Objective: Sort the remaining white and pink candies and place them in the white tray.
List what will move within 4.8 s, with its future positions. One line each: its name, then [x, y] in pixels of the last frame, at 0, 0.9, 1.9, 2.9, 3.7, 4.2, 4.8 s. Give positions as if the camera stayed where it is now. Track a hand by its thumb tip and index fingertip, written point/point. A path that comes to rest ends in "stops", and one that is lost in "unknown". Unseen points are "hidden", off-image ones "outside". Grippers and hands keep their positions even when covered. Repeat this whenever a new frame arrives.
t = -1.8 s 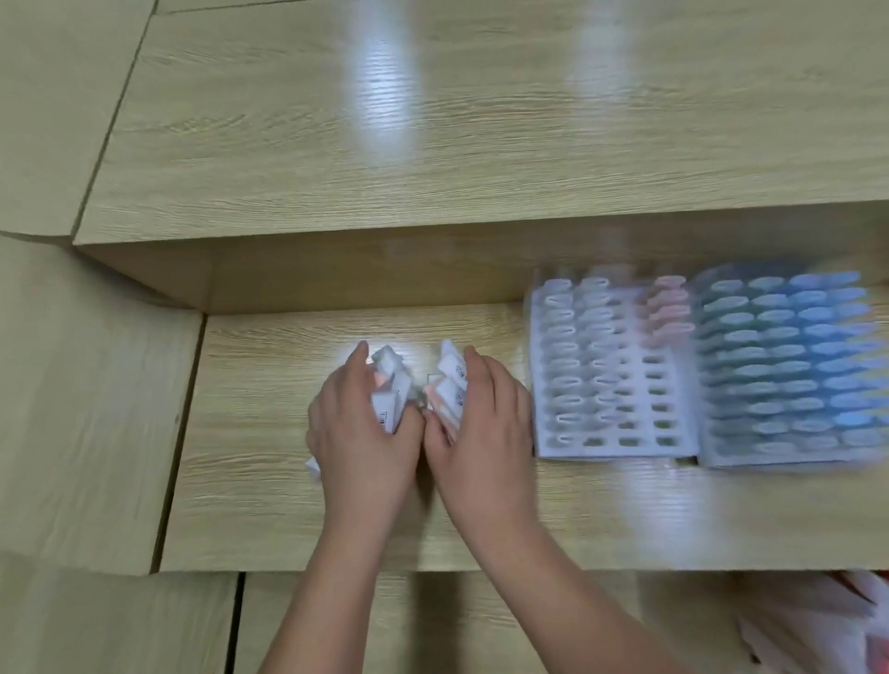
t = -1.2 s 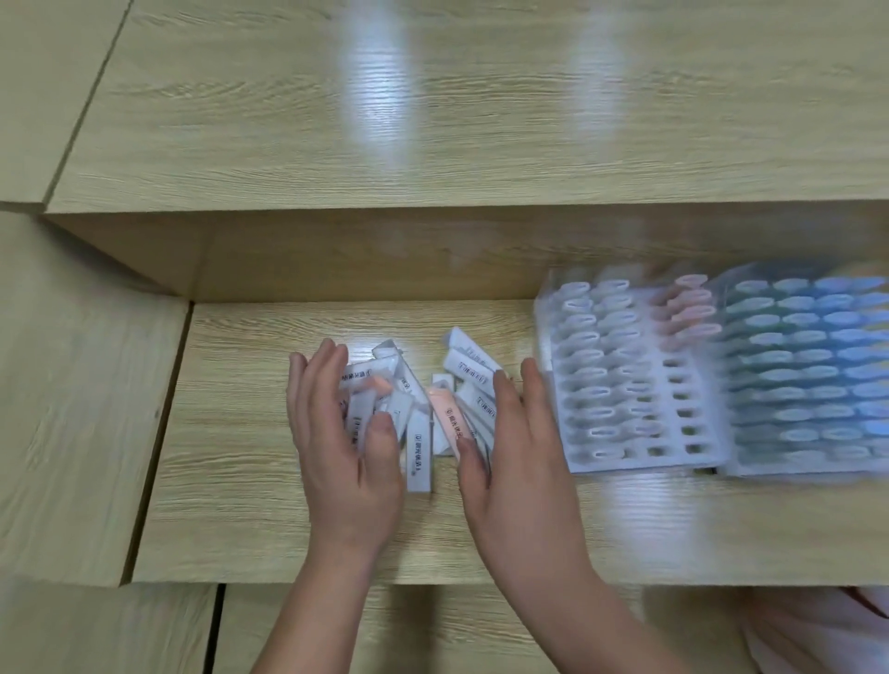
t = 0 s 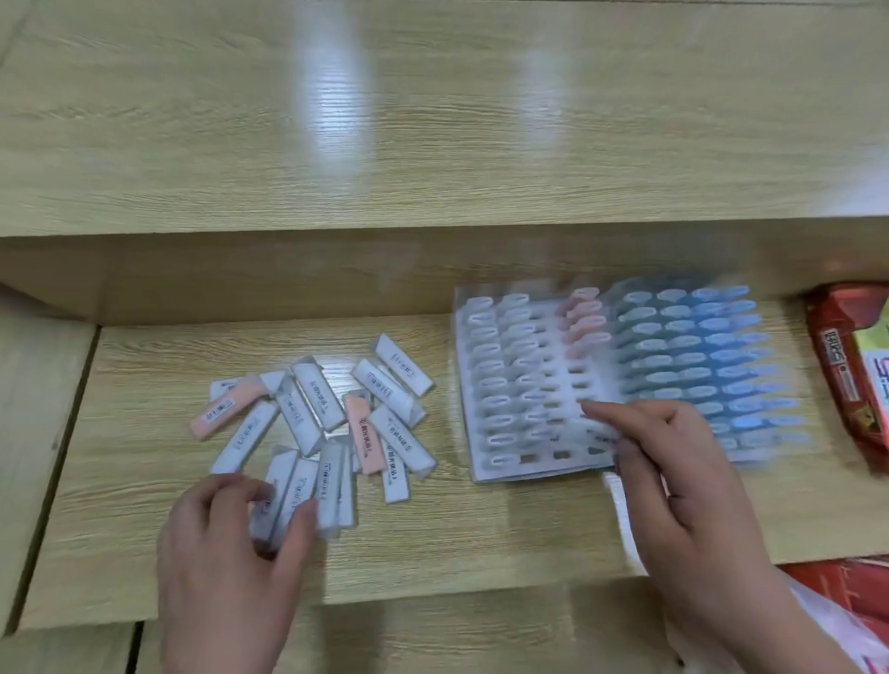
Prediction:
white wrapped candy: [297, 500] [448, 410] [560, 299] [546, 305] stops
white wrapped candy: hidden [586, 453] [546, 445] [559, 448] hidden hidden hidden
white wrapped candy: [274, 491] [274, 491] [274, 491] [274, 491] [261, 480] [258, 457] [576, 295]
white wrapped candy: [403, 439] hidden hidden hidden [399, 430] [410, 465] [577, 309]
left hand: [310, 506]/[266, 500] [433, 431]/[440, 404] [562, 289]/[570, 272] [518, 310]/[534, 290] [264, 490]/[239, 479] [268, 478]/[243, 477] [569, 321]/[577, 313]
right hand: [621, 444]/[586, 403] [609, 465]/[603, 435] [557, 460]/[534, 441] [580, 463]/[566, 437] [404, 471]/[408, 429] [407, 486]/[397, 463] [601, 321]/[600, 306]

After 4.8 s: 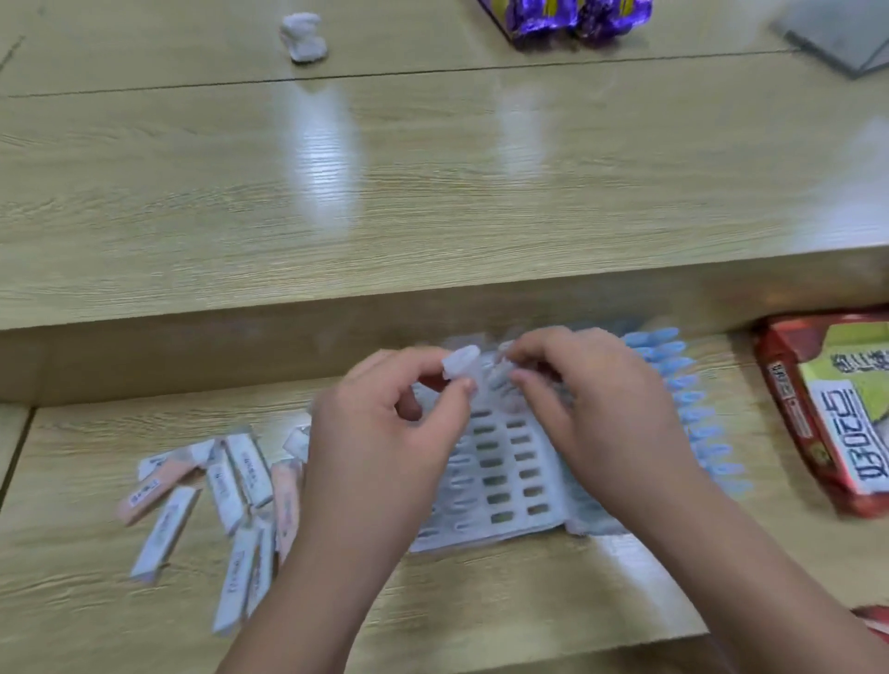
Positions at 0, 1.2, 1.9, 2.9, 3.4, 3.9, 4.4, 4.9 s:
white wrapped candy: [463, 364] [481, 377] [487, 381] [471, 388] [471, 388] hidden hidden hidden
white wrapped candy: [500, 364] [479, 365] [479, 364] [464, 373] [464, 373] hidden hidden hidden
white wrapped candy: [236, 580] [236, 580] [236, 580] [225, 569] [190, 559] [447, 414] [473, 413] [450, 442]
white wrapped candy: [318, 544] [318, 544] [318, 544] [323, 527] [326, 556] [585, 431] [497, 385] [490, 389]
left hand: [469, 386]/[474, 380] [482, 394]/[477, 393] [462, 374]/[461, 380] [241, 573]/[223, 557] [224, 572]/[202, 553] [465, 417]/[473, 411] [486, 416]/[483, 395] [445, 455]/[435, 438]
right hand: [518, 378]/[515, 363] [509, 347]/[481, 327] [520, 367]/[487, 347] [276, 558]/[314, 472] [292, 565]/[290, 537] [575, 432]/[584, 416] [506, 380]/[501, 369] [496, 389]/[495, 376]

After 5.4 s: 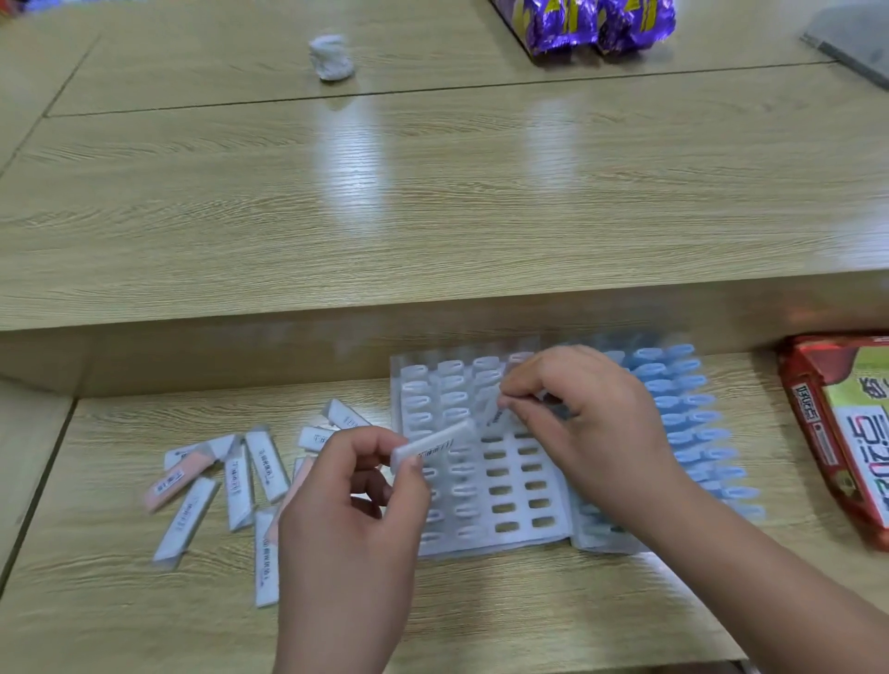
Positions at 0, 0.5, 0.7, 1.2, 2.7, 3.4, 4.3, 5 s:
pink wrapped candy: [179, 477] [179, 477] [179, 477] [179, 477] [189, 467] [408, 428] [524, 433] [534, 435]
pink wrapped candy: [288, 503] [288, 503] [288, 503] [288, 503] [310, 475] [557, 420] [539, 414] [542, 440]
white wrapped candy: [436, 443] [439, 435] [444, 411] [502, 420] [481, 429] hidden hidden hidden
left hand: [420, 462]/[412, 447] [417, 454]/[408, 443] [422, 439]/[419, 429] [442, 459]/[424, 413] [181, 473]/[175, 456] [409, 437]/[403, 437] [525, 439]/[527, 423] [485, 453]/[462, 397]
right hand: [508, 400]/[513, 400] [502, 414]/[505, 410] [487, 427]/[482, 390] [524, 407]/[522, 397] [285, 468]/[308, 432] [581, 400]/[586, 394] [536, 438]/[523, 408] [561, 434]/[564, 436]

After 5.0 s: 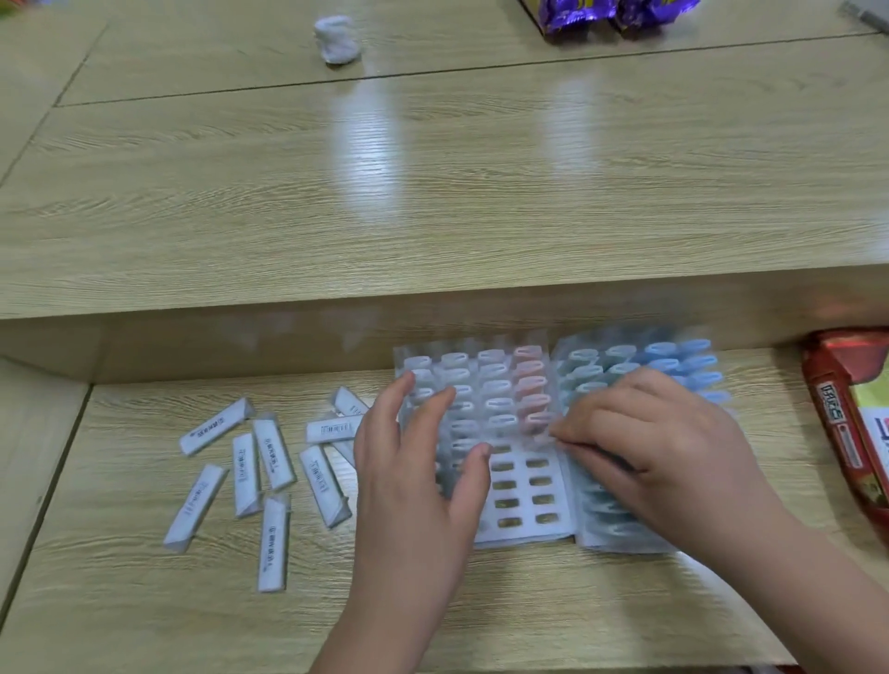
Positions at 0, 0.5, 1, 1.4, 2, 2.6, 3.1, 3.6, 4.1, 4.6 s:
pink wrapped candy: [546, 436] [531, 429] [515, 422] [515, 422] hidden hidden hidden hidden hidden hidden
white wrapped candy: [274, 543] [274, 543] [258, 526] [230, 510] [477, 448] [506, 457] [510, 460] [505, 459] hidden hidden
white wrapped candy: [325, 485] [317, 487] [310, 490] [304, 491] [526, 434] [504, 426] [501, 426] [502, 443] hidden hidden
white wrapped candy: [274, 452] [274, 452] [274, 452] [274, 452] [274, 452] [274, 452] [274, 452] [274, 452] [274, 452] [264, 437]
left hand: [487, 448]/[465, 390] [367, 484]/[365, 446] [274, 528]/[246, 529] [248, 533]/[235, 508] [491, 461]/[498, 442] [513, 466]/[511, 453] [516, 491]/[501, 475] [509, 486]/[495, 479] [279, 512]/[261, 484] [188, 504]/[171, 499]
right hand: [566, 431]/[569, 432] [497, 443]/[493, 428] [316, 477]/[332, 458] [322, 541]/[331, 536] [541, 446]/[536, 424] [541, 449]/[510, 417] [534, 428]/[511, 423] [545, 444]/[504, 440] [373, 484]/[352, 461] [255, 464]/[280, 432]

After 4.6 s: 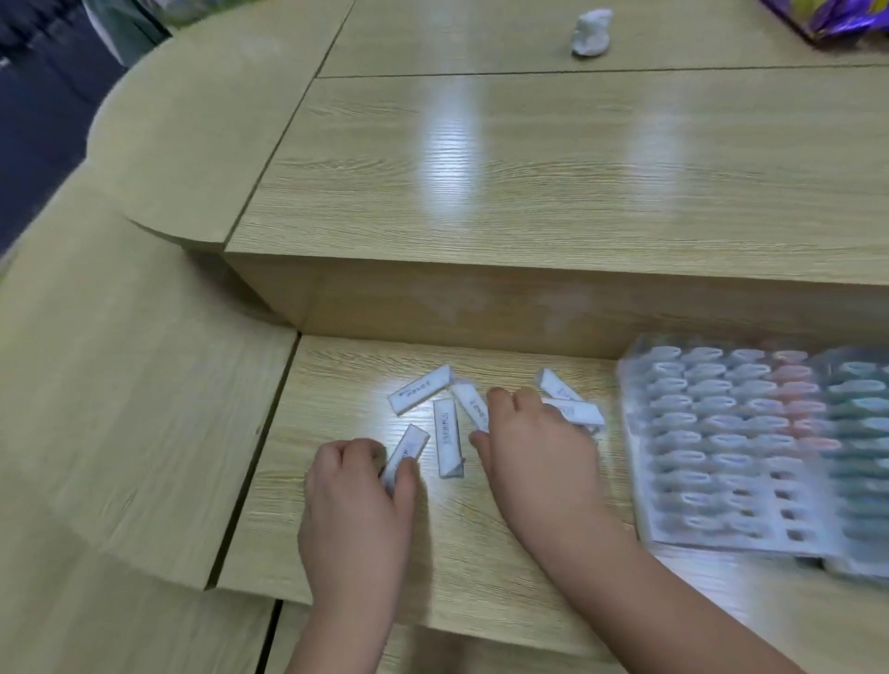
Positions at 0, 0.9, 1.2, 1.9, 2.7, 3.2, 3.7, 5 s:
white wrapped candy: [403, 457] [812, 465] [819, 495] [788, 500] [759, 505] [793, 504] hidden hidden
white wrapped candy: [472, 406] outside outside [810, 450] [794, 476] [784, 482] hidden hidden
white wrapped candy: [447, 438] [447, 438] [447, 438] [447, 438] [447, 438] [447, 438] [448, 430] [799, 525]
white wrapped candy: [574, 413] [574, 413] [574, 413] [574, 413] [574, 413] [574, 413] [574, 413] outside
left hand: [406, 458]/[384, 451] [789, 487]/[817, 442] [814, 514]/[859, 493] [822, 515]/[809, 487] [788, 530]/[777, 508] [804, 532]/[781, 498] [474, 446]/[441, 423] [838, 555]/[806, 528]
right hand: [469, 431]/[493, 403] outside outside [833, 465]/[812, 437] [825, 478]/[830, 466] [820, 494]/[807, 481] [747, 412]/[730, 403] outside

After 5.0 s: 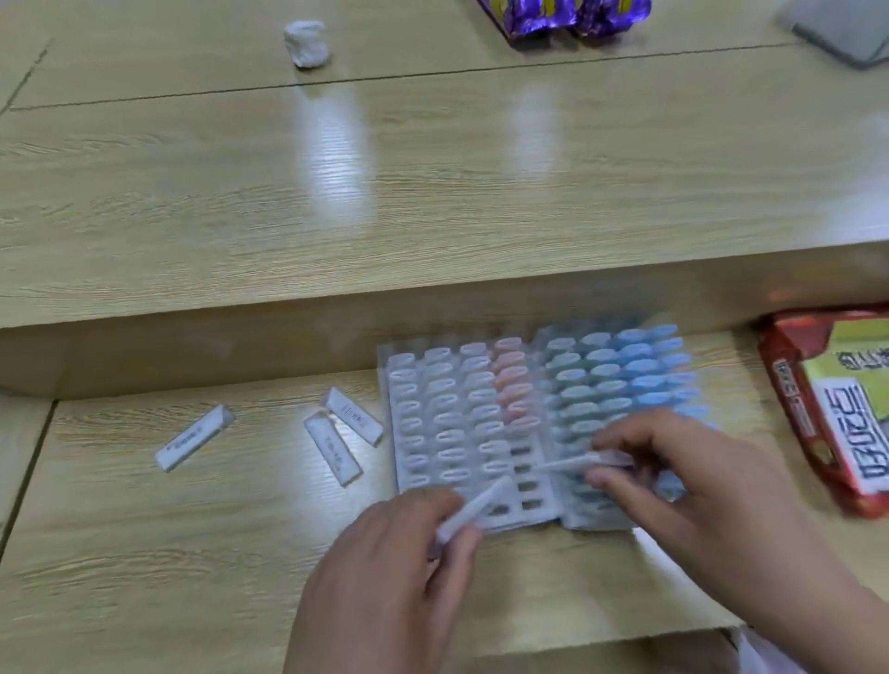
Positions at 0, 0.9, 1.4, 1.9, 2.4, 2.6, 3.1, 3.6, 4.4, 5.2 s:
white wrapped candy: [472, 511] hidden hidden [499, 508] [501, 506] [492, 509] hidden hidden hidden hidden
white wrapped candy: [583, 461] [532, 432] [526, 432] [526, 434] [526, 443] hidden hidden hidden hidden hidden
white wrapped candy: [333, 447] [333, 447] [333, 447] [333, 447] [333, 447] [333, 447] [286, 455] [223, 466] [527, 483] hidden
white wrapped candy: [354, 416] [354, 416] [354, 416] [354, 416] [354, 416] [354, 416] [330, 411] [296, 405] [546, 452] [538, 456]
left hand: [478, 538]/[473, 514] [499, 524]/[484, 527] [503, 519]/[482, 535] [507, 506]/[491, 513] [512, 520]/[497, 502] [400, 512]/[402, 496] [304, 440]/[303, 426] [233, 432]/[224, 412] [542, 492]/[538, 482] [539, 494]/[545, 464]
right hand: [584, 477]/[598, 448] [554, 442]/[544, 422] [541, 425]/[536, 410] [543, 436]/[544, 431] [537, 453]/[537, 441] [506, 459]/[503, 437] [312, 393]/[320, 389] [276, 393]/[285, 391] [561, 458]/[561, 440] [568, 462]/[548, 448]

